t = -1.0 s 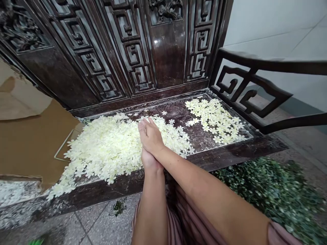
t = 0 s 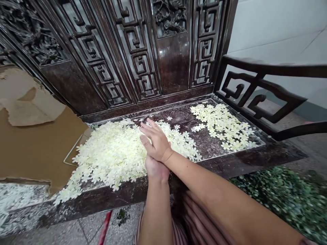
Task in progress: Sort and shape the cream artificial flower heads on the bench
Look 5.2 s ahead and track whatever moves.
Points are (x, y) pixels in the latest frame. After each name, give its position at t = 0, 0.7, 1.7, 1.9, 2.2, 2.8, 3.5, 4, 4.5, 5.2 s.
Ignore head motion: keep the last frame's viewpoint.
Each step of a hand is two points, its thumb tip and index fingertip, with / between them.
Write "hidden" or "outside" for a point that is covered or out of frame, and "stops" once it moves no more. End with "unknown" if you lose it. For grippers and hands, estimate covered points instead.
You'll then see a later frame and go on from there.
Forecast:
small stack of cream artificial flowers: hidden hidden (145, 145) (143, 144) (143, 146) (140, 148) (139, 152) (135, 155) (130, 152) (140, 149)
left hand: (146, 143)/(153, 134) (141, 144)/(151, 132) (147, 148)/(145, 140) (143, 146)/(143, 141) (146, 150)/(144, 142) (142, 150)/(140, 143) (139, 149)/(140, 149) (137, 153)/(135, 153) (128, 149)/(128, 149) (141, 154)/(142, 145)
right hand: (138, 136)/(138, 127) (135, 133)/(138, 128) (141, 143)/(147, 147) (139, 146)/(149, 147) (143, 147)/(145, 152) (139, 147)/(141, 152) (139, 152)/(141, 153) (140, 159)/(141, 162) (146, 138)/(149, 145) (138, 150)/(142, 154)

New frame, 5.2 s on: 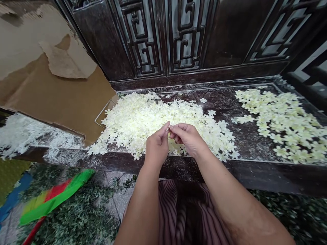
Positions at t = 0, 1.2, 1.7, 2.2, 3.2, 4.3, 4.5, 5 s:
left hand: (169, 132)/(171, 123) (168, 132)/(168, 123) (169, 131)/(170, 124) (169, 129)/(170, 125) (169, 129)/(171, 124) (170, 129)/(172, 126) (172, 131)/(172, 126) (166, 128)/(166, 129)

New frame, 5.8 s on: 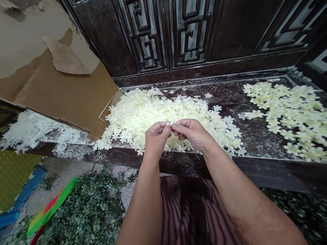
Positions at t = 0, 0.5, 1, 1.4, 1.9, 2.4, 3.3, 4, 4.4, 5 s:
small stack of cream artificial flowers: (170, 125) (171, 125) (171, 126) (172, 126) (163, 121) (172, 122) stops
left hand: (172, 125)/(172, 125) (174, 127)/(175, 126) (174, 127)/(174, 125) (175, 127)/(175, 125) (161, 119)/(161, 119) (172, 126)/(173, 118) (171, 125)/(171, 119) (172, 125)/(172, 120) stops
right hand: (169, 127)/(173, 131) (170, 128)/(174, 130) (170, 128)/(175, 131) (172, 128)/(175, 131) (182, 113)/(185, 119) (170, 123)/(175, 130) (170, 125)/(173, 130) stops

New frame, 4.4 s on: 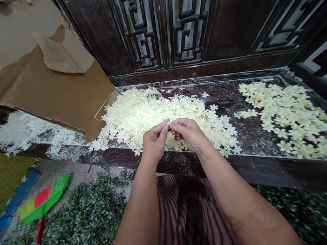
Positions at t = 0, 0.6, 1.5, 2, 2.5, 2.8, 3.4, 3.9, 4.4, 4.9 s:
small stack of cream artificial flowers: (169, 123) (169, 123) (164, 124) (169, 123) (169, 124) (169, 124) (169, 123) (168, 124) (168, 125) (159, 124)
left hand: (170, 125)/(170, 120) (171, 125)/(170, 120) (161, 120)/(162, 125) (169, 126)/(171, 120) (169, 127)/(171, 120) (169, 127)/(171, 120) (169, 127)/(170, 120) (169, 125)/(170, 121) (169, 126)/(170, 123) (158, 121)/(158, 123)
right hand: (168, 125)/(173, 131) (168, 125)/(173, 131) (173, 122)/(177, 125) (168, 122)/(172, 129) (168, 124)/(173, 128) (168, 124)/(173, 129) (168, 124)/(173, 128) (167, 126)/(172, 129) (169, 128)/(172, 130) (174, 122)/(178, 123)

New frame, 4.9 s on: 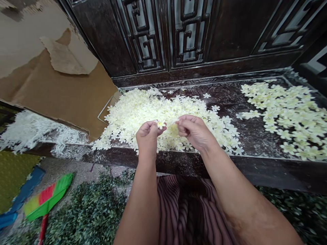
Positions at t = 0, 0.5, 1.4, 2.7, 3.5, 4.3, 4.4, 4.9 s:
small stack of cream artificial flowers: (161, 124) (169, 124) stops
left hand: (160, 121)/(160, 124) (169, 127)/(172, 124) (168, 125)/(169, 123) (169, 127)/(169, 124) stops
right hand: (175, 122)/(179, 124) (167, 125)/(173, 132) (165, 124)/(171, 130) (169, 128)/(170, 128) (168, 128)/(169, 130) (167, 126)/(172, 132) stops

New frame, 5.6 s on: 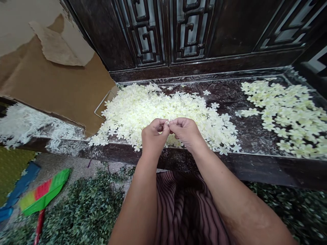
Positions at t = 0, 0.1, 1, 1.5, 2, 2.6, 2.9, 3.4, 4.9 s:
small stack of cream artificial flowers: (169, 122) (169, 122) (164, 120) (168, 122) (169, 122) (167, 120) (166, 119) (162, 121) (162, 124)
left hand: (167, 125)/(169, 123) (169, 125)/(170, 123) (164, 122)/(165, 120) (166, 123)/(168, 121) (167, 124)/(170, 121) (169, 122)/(170, 121) (166, 120)/(166, 120) (160, 122)/(161, 119) (168, 123)/(167, 125)
right hand: (167, 125)/(169, 128) (169, 125)/(172, 128) (162, 121)/(168, 128) (167, 122)/(170, 127) (170, 125)/(173, 128) (164, 119)/(171, 127) (164, 120)/(171, 127) (172, 121)/(177, 125) (168, 126)/(172, 131)

